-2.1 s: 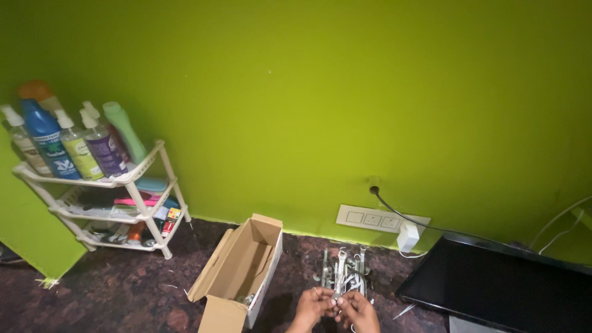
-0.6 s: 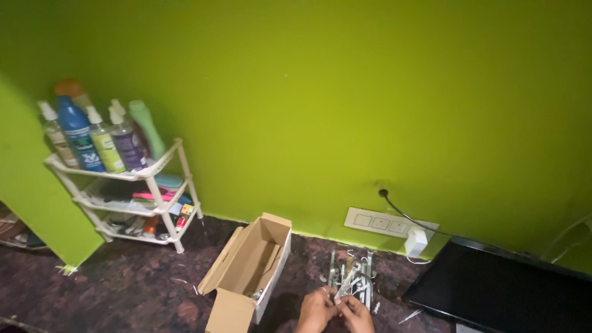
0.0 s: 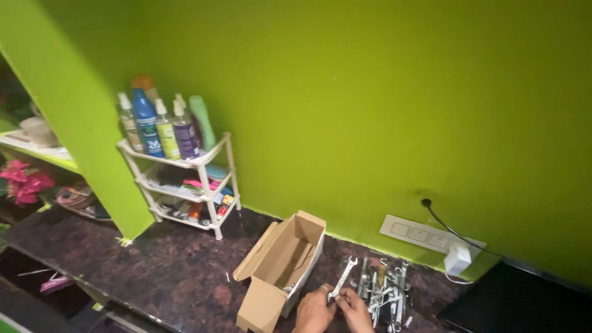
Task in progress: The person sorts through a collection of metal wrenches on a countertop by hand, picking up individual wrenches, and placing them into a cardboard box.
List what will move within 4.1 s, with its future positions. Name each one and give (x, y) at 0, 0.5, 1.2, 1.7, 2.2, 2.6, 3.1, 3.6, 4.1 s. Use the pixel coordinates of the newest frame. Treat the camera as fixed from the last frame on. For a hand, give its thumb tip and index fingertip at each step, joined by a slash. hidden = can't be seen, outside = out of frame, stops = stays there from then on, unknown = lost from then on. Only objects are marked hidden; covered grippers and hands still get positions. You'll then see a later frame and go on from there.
large silver open-end wrench: (342, 279) (312, 264) (299, 265) (298, 269) stops
left hand: (334, 303)/(332, 290) (302, 280)/(304, 277) (286, 259)/(288, 265) (287, 268)/(288, 269) (289, 283)/(287, 283) (296, 284)/(295, 284) (296, 271)/(295, 272) (298, 258)/(298, 259) (353, 271)/(360, 270)
right hand: (335, 296)/(334, 292) (315, 284)/(312, 279) (362, 318)/(363, 304) (363, 322)/(362, 308) (363, 324)/(362, 309) (362, 325)/(360, 310) (367, 325)/(362, 312) (382, 323)/(380, 313) (389, 326)/(386, 315)

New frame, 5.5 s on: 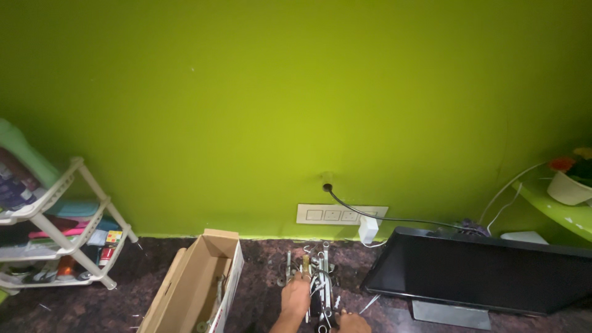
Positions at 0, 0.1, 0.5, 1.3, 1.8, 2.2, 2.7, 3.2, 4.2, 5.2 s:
small L-shaped hex key: hidden hidden hidden (306, 285) (306, 297) (293, 291) (217, 316) (212, 329) (198, 305) (198, 305)
left hand: (302, 286)/(305, 277) (303, 285)/(306, 276) (304, 289)/(308, 280) (304, 282)/(307, 278) (300, 292)/(302, 288) (286, 291)/(289, 286) (278, 307)/(282, 304) (284, 323)/(289, 318) (303, 312)/(304, 310) (300, 297)/(299, 296)
right hand: (331, 332)/(336, 312) (332, 326)/(336, 313) (331, 312)/(336, 305) (337, 313)/(340, 303) (313, 302)/(315, 296) (297, 297)/(297, 290) (228, 320)/(229, 311) outside/(213, 327) (335, 308)/(340, 302) (333, 319)/(337, 316)

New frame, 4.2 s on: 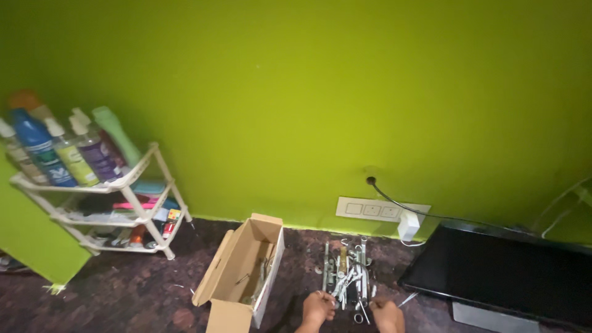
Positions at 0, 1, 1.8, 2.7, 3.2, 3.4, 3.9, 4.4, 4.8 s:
short silver wrench: hidden hidden (343, 282) (338, 273) (336, 272) (337, 272) (339, 275) (333, 277) (327, 274)
left hand: (336, 298)/(337, 297) (334, 284)/(333, 283) (338, 286)/(336, 281) (332, 272)/(334, 270) (334, 272)/(335, 271) (334, 272)/(335, 271) (335, 275)/(336, 274) (329, 276)/(330, 275) (327, 274)/(328, 273)
right hand: (368, 298)/(372, 294) (365, 309)/(369, 307) (347, 276)/(345, 282) (346, 271)/(347, 268) (345, 271)/(347, 269) (344, 270)/(347, 271) (350, 265)/(345, 279) (342, 274)/(346, 272) (334, 275)/(335, 269)

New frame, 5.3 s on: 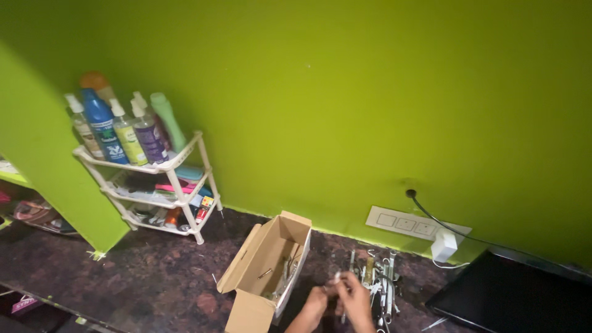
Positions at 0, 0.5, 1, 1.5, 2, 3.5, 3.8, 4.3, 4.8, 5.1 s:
short silver wrench: (338, 278) (276, 295) hidden hidden hidden hidden hidden hidden hidden hidden
left hand: (338, 285)/(342, 294) (337, 293)/(340, 301) (345, 299)/(348, 308) (354, 300)/(354, 299) (361, 292)/(363, 281) (359, 295)/(359, 289) (357, 296)/(357, 290) (356, 292)/(357, 292) (353, 291)/(355, 298) (353, 292)/(354, 300)
right hand: (338, 285)/(337, 281) (283, 300)/(283, 292) (313, 293)/(316, 288) (381, 302)/(385, 297) (388, 307)/(390, 303) (380, 291)/(376, 301) (379, 293)/(378, 300) (379, 293)/(380, 291) stops

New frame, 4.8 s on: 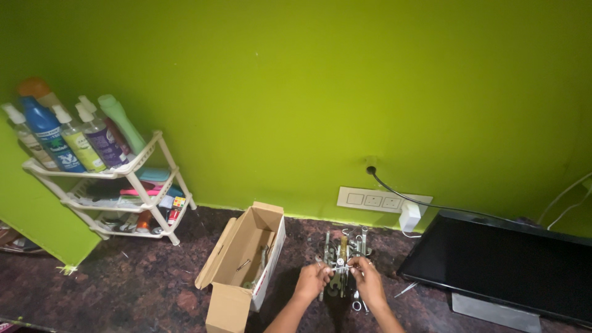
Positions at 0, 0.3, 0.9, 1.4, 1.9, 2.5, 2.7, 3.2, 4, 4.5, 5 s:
thin silver wrench: (341, 268) (341, 270) (340, 271) (340, 273) (339, 273) (290, 262) (265, 268) (253, 271) (234, 274) stops
left hand: (328, 268)/(331, 275) (328, 269)/(330, 277) (329, 271)/(331, 278) (330, 272)/(330, 279) (328, 273)/(328, 279) (312, 266)/(312, 271) (307, 268)/(308, 263) (297, 267)/(305, 265) (317, 269)/(322, 277) (312, 264)/(317, 272) (321, 257)/(326, 264)
right hand: (351, 269)/(351, 263) (351, 270)/(351, 263) (351, 268)/(352, 264) (351, 268)/(353, 267) (350, 267)/(351, 269) (300, 269)/(296, 264) (273, 278)/(269, 271) (255, 276)/(247, 262) (356, 268)/(358, 260) (347, 272)/(351, 258) (345, 252)/(350, 246)

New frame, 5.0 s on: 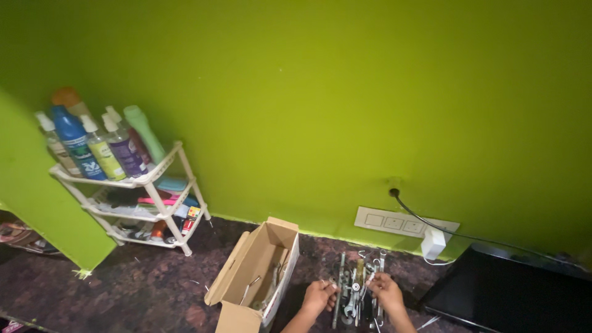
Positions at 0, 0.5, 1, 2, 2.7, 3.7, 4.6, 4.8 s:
small silver wrench: (368, 282) (358, 285) (354, 282) (350, 277) (349, 281) (347, 284) (304, 279) (277, 288)
left hand: (336, 282)/(341, 290) (352, 281)/(352, 289) (344, 273)/(344, 275) (337, 272)/(339, 275) (338, 275)/(339, 279) (337, 276)/(340, 279) (321, 285)/(330, 293) (323, 292)/(321, 289)
right hand: (363, 279)/(367, 273) (350, 290)/(355, 282) (363, 283)/(359, 289) (363, 281)/(365, 277) (357, 285)/(361, 281) (359, 282)/(361, 289) (316, 292)/(313, 283) (291, 303)/(286, 295)

